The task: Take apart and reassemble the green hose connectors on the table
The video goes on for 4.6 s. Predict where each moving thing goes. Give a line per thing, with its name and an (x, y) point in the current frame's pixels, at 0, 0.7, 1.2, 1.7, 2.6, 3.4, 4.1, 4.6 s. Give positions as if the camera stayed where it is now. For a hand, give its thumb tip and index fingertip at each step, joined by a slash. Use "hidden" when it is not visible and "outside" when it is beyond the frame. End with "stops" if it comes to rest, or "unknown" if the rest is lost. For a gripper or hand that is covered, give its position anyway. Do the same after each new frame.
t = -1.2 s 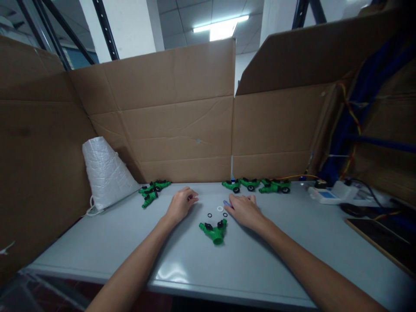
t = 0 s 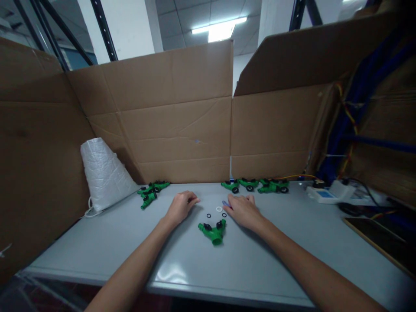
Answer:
green Y-shaped hose connector: (214, 234) (214, 234) (214, 234) (214, 234) (214, 234) (214, 234) (216, 228) (200, 194)
left hand: (200, 200)/(197, 203) (200, 201)/(198, 202) (198, 198)/(200, 200) (204, 208)/(198, 206) (205, 205)/(206, 206) (202, 200)/(199, 205) (225, 245)/(214, 232) (203, 190)/(203, 197)
right hand: (224, 206)/(230, 205) (225, 206)/(229, 205) (224, 205)/(229, 205) (225, 205)/(230, 205) (233, 195)/(238, 198) (233, 196)/(237, 199) (224, 202)/(223, 202) (218, 211)/(216, 209)

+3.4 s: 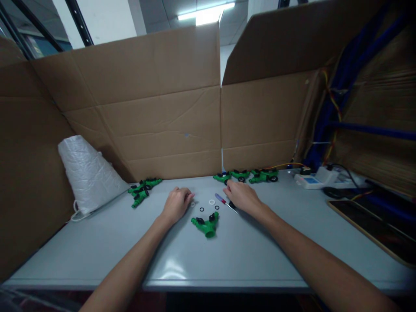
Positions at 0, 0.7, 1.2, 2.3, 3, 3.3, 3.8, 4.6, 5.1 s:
green Y-shaped hose connector: (207, 226) (209, 223) (192, 190) (190, 192) (193, 190) (191, 190) (190, 189) (194, 193) (193, 192)
white ring washer: (211, 202) (211, 202) hidden (208, 198) (208, 197) (208, 195) (208, 190) (205, 193) (205, 194)
left hand: (194, 196)/(192, 201) (218, 238)/(207, 226) (194, 186)/(195, 193) (190, 184)/(192, 191) (191, 185)/(197, 190) (188, 183)/(194, 188) (189, 183)/(195, 187) (192, 184)/(198, 193) (192, 185)/(197, 189)
right hand: (226, 189)/(229, 192) (216, 196)/(215, 196) (211, 205)/(209, 204) (207, 199)/(212, 199) (207, 197)/(210, 196) (207, 197)/(206, 194) (208, 194)/(204, 189) (206, 196)/(202, 192) (206, 196)/(205, 199)

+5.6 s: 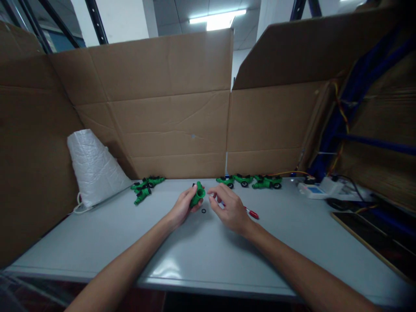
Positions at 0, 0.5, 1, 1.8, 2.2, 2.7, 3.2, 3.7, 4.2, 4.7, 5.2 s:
left hand: (197, 185)/(205, 192) (196, 184)/(205, 192) (196, 188)/(205, 188) (201, 191)/(203, 196) (203, 192)/(206, 201) (205, 192)/(207, 196) (204, 192)/(208, 196) (203, 192)/(206, 198) (201, 190)/(205, 201) (203, 192)/(207, 205) (203, 190)/(209, 198)
right hand: (212, 199)/(208, 197) (212, 196)/(209, 193) (215, 195)/(212, 194) (215, 193)/(210, 193) (211, 197)/(208, 199) (212, 196)/(210, 199) (212, 195)/(211, 198) (211, 196)/(211, 201) (207, 196)/(210, 189) (206, 196)/(205, 188) (206, 196)/(206, 187)

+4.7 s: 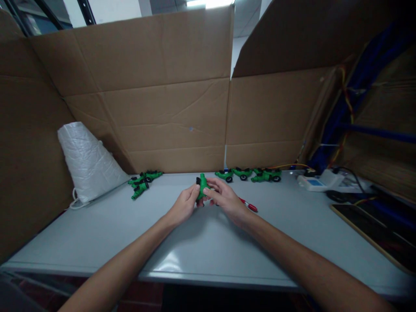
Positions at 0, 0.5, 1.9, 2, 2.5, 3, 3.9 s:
white ring washer: (204, 189) (205, 188) (205, 179) (204, 181) (208, 184) hidden hidden
left hand: (201, 186)/(205, 199) (200, 184)/(207, 192) (202, 187)/(203, 185) (202, 187)/(201, 184) (205, 192)/(202, 190) (207, 195)/(203, 191) (208, 197)/(204, 193)
right hand: (204, 190)/(203, 182) (204, 190)/(204, 181) (209, 184)/(208, 179) (210, 181)/(213, 175) (208, 185)/(211, 174) stops

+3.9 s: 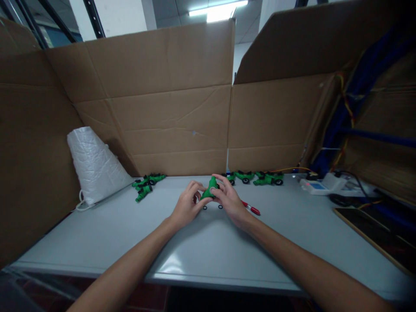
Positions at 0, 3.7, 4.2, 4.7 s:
green Y-shaped hose connector: (211, 188) (199, 190) stops
left hand: (211, 199)/(207, 195) (204, 194)/(204, 180) stops

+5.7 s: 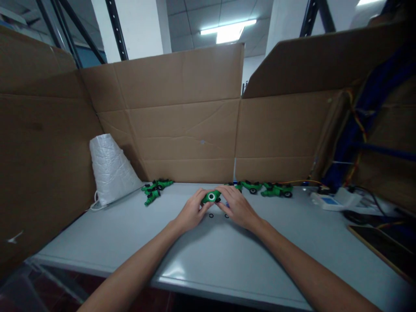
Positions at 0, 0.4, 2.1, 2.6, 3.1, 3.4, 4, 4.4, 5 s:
green Y-shaped hose connector: (212, 198) (218, 192) (216, 193) (216, 192) (215, 193) (214, 195) (214, 195) (212, 199) (206, 195)
white ring washer: (212, 197) (219, 188) (218, 187) (217, 187) (215, 188) (213, 190) (212, 192) (208, 198) (204, 194)
left hand: (213, 203)/(216, 195) (212, 200)/(214, 182) unknown

